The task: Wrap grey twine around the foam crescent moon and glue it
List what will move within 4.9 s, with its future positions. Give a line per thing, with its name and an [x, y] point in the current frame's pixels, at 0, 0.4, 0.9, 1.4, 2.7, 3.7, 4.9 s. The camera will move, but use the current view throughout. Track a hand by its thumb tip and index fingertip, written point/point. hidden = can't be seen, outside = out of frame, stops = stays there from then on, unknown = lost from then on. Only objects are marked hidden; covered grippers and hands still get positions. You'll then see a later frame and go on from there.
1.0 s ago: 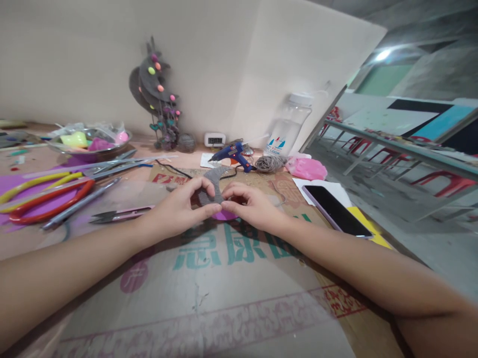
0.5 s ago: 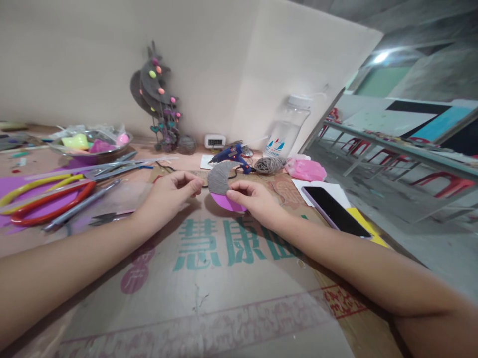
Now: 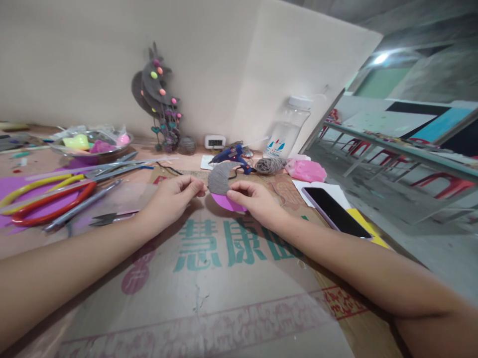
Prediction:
left hand: [205, 182]/[205, 194] [210, 191]/[208, 188] [206, 185]/[207, 184] [205, 182]/[208, 175] [213, 197]/[213, 191] [211, 193]/[210, 188] [213, 192]/[208, 166]

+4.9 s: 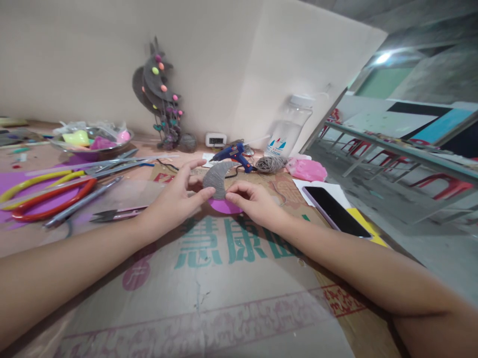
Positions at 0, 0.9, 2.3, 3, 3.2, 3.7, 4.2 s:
purple foam crescent moon with grey twine: [215, 187] [210, 182] [206, 182] [201, 175] [200, 173] stops
blue hot glue gun: [233, 152] [233, 152] [233, 152] [233, 152] [233, 152] [233, 155] [255, 152]
left hand: [214, 190]/[209, 164] [216, 194]/[216, 195] [217, 196]/[213, 195] [211, 188]/[211, 182] [211, 187]/[211, 181] [210, 186]/[211, 182] [208, 182]/[208, 184]
right hand: [226, 195]/[227, 201] [226, 195]/[226, 199] [225, 197]/[223, 200] [254, 165]/[254, 164] [250, 170]/[250, 155] [234, 165]/[236, 158] [249, 164]/[248, 168]

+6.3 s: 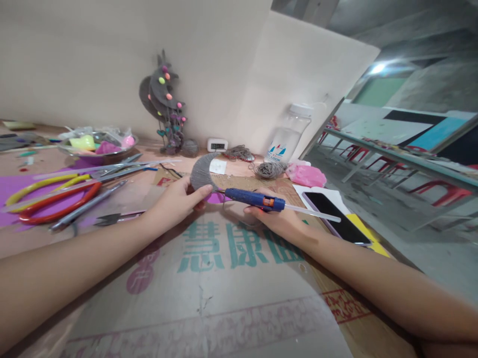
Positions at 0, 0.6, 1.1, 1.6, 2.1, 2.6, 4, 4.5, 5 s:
purple foam crescent moon with grey twine: [202, 178] [201, 177] [202, 176] [201, 177] [199, 174] [199, 173] [209, 186] [213, 190] [209, 184]
blue hot glue gun: [255, 200] [256, 198] [266, 171] [232, 157] stops
left hand: [213, 186]/[208, 192] [213, 187]/[207, 191] [213, 185]/[207, 191] [214, 185]/[208, 192] [211, 183]/[207, 189] [210, 182]/[203, 189] [217, 195]/[210, 202] [219, 200]/[214, 203] [217, 193]/[212, 197]
right hand: [247, 207]/[250, 206] [245, 205]/[249, 203] [259, 178]/[256, 188] [228, 164]/[233, 165] [241, 175]/[243, 170] [226, 200]/[227, 191] [231, 192]/[230, 196] [230, 192]/[230, 196] [241, 184]/[240, 185]

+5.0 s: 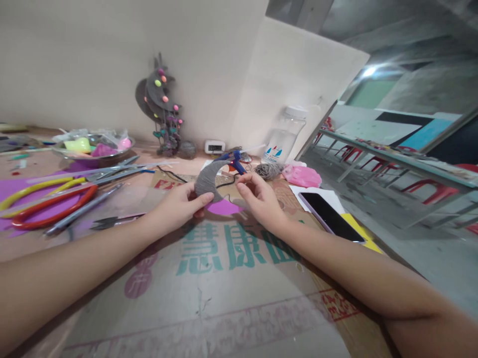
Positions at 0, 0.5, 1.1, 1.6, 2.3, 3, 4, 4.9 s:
purple foam crescent moon with grey twine: [206, 186] [202, 182] [203, 185] [204, 186] [205, 187] [208, 192] [199, 179] [205, 194]
right hand: [238, 185]/[237, 187] [226, 201]/[228, 208] [232, 190]/[228, 190] [229, 195]/[223, 190] [229, 193]/[228, 200] [230, 191]/[232, 199] [224, 204]/[228, 202] [223, 221]/[221, 225]

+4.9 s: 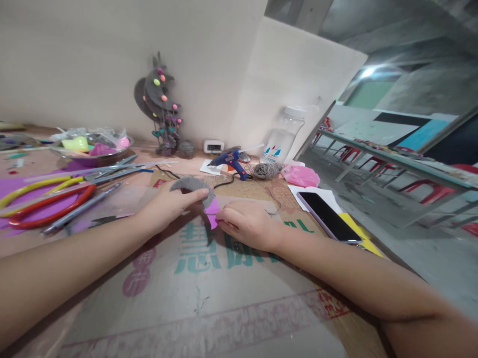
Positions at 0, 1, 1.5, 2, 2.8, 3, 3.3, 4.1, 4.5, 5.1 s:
right hand: [221, 220]/[220, 224] [221, 202]/[224, 213] stops

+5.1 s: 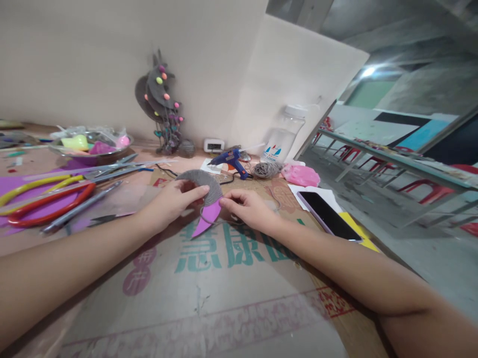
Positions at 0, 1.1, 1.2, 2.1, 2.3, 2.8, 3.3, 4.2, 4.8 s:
blue hot glue gun: [229, 157] [229, 157] [229, 157] [232, 151] [242, 150] [255, 190] [243, 208] stops
left hand: [211, 189]/[206, 192] [210, 185]/[204, 193] [211, 184]/[204, 193] [210, 181]/[205, 193] [207, 179]/[206, 186] [202, 179]/[195, 194] [204, 180]/[200, 187] stops
right hand: [220, 201]/[224, 211] [243, 172]/[243, 173] [246, 173]/[245, 165] [230, 161]/[231, 161] [238, 162]/[235, 164] [247, 199]/[247, 200] [235, 218]/[242, 214] stops

